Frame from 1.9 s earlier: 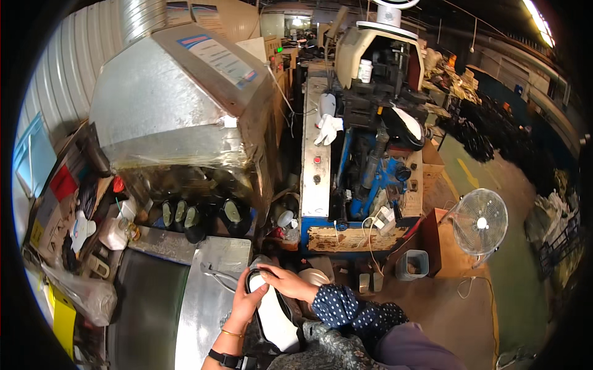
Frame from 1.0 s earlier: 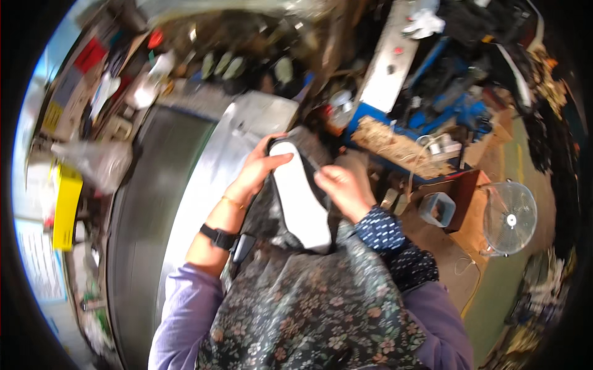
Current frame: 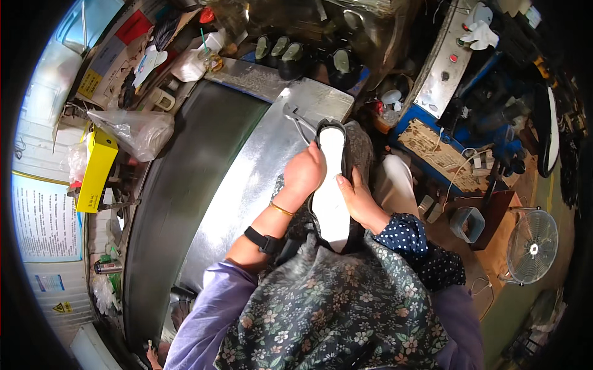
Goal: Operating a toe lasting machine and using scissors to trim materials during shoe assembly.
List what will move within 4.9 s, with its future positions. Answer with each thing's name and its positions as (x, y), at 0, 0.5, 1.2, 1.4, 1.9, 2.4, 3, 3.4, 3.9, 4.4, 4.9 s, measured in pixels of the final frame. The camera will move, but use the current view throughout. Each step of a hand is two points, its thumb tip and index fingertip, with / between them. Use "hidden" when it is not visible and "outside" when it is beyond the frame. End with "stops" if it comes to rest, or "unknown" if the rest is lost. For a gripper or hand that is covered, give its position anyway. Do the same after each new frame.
black leather shoe on a green last: (331, 187) (336, 182) (266, 162) (276, 165) (266, 176) (271, 163) (275, 168) (275, 168) (274, 155) (528, 106) (542, 107)
black leather shoe on a green last: (548, 131) (548, 131) (553, 113) (549, 116) (375, 147) (354, 187) (306, 14) hidden hidden hidden hidden
left hand: (319, 141)/(316, 156) (324, 182)/(309, 182) (271, 219)/(258, 184) (286, 218)/(276, 194) (347, 122)/(351, 109) (264, 164)/(254, 155) (249, 164)/(238, 157) (247, 163)/(240, 154) (266, 132)/(260, 125) (344, 187)/(345, 169) (341, 202)/(340, 189)
right hand: (339, 177)/(353, 169) (346, 175)/(355, 169) (534, 123)/(547, 113) (537, 132)/(556, 121) (390, 203)/(427, 137) (391, 220)/(389, 199) (314, 20)/(325, 13) (345, 90)/(344, 86) (344, 167)/(343, 149) (518, 146)/(537, 118) (533, 123)/(545, 102)

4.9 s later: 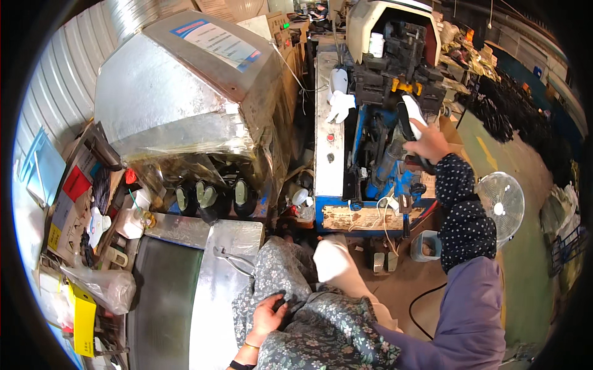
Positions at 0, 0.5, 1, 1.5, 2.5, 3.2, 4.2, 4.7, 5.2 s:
black leather shoe on a green last: (412, 125) (412, 121) hidden hidden hidden hidden (419, 139) stops
black leather shoe on a green last: outside outside outside outside (229, 285) (284, 287) (288, 297) (264, 295) (268, 296)
left hand: (287, 307)/(282, 297) (286, 308)/(282, 297) outside outside (207, 331)/(236, 307) (284, 280)/(262, 260) (277, 271)/(267, 262) (249, 273)/(247, 283) (266, 311)/(256, 309)

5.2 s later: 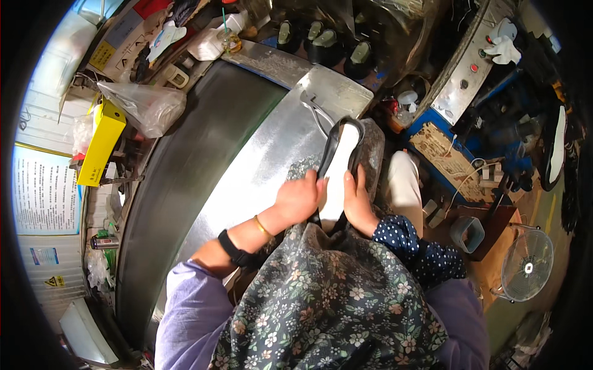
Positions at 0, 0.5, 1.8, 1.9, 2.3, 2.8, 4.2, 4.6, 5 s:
black leather shoe on a green last: (553, 146) (553, 146) (371, 196) (375, 156) (351, 35) (358, 30) stops
black leather shoe on a green last: (339, 174) (275, 142) (272, 149) (277, 142) (282, 141) (407, 112) (527, 127) (372, 207) (391, 242)
left hand: (327, 190)/(315, 181) (276, 194)/(267, 160) (315, 175)/(305, 146) (286, 161)/(273, 141) (292, 153)/(275, 132) (363, 132)/(363, 106) (369, 154)/(370, 145) (377, 169)/(384, 165) (401, 238)/(403, 206)
right hand: (348, 174)/(357, 164) (509, 131)/(514, 124) (418, 203)/(398, 193) (425, 168)/(403, 157) (344, 54)/(354, 48) (432, 146)/(424, 112) (510, 167)/(533, 147) (375, 219)/(384, 180) (398, 258)/(399, 236)

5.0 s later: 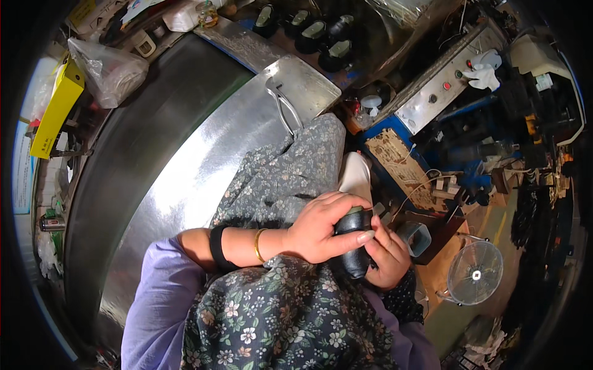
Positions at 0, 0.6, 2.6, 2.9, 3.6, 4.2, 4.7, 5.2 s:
black leather shoe on a green last: (354, 242) (291, 163) hidden hidden (530, 138) (536, 143) (537, 141) (531, 144)
left hand: (364, 239)/(367, 206) (262, 123)/(282, 125) (214, 169)/(210, 162) (189, 198)/(174, 190) (236, 150)/(234, 134) stops
right hand: (356, 258)/(360, 237) (302, 210)/(312, 168) unknown

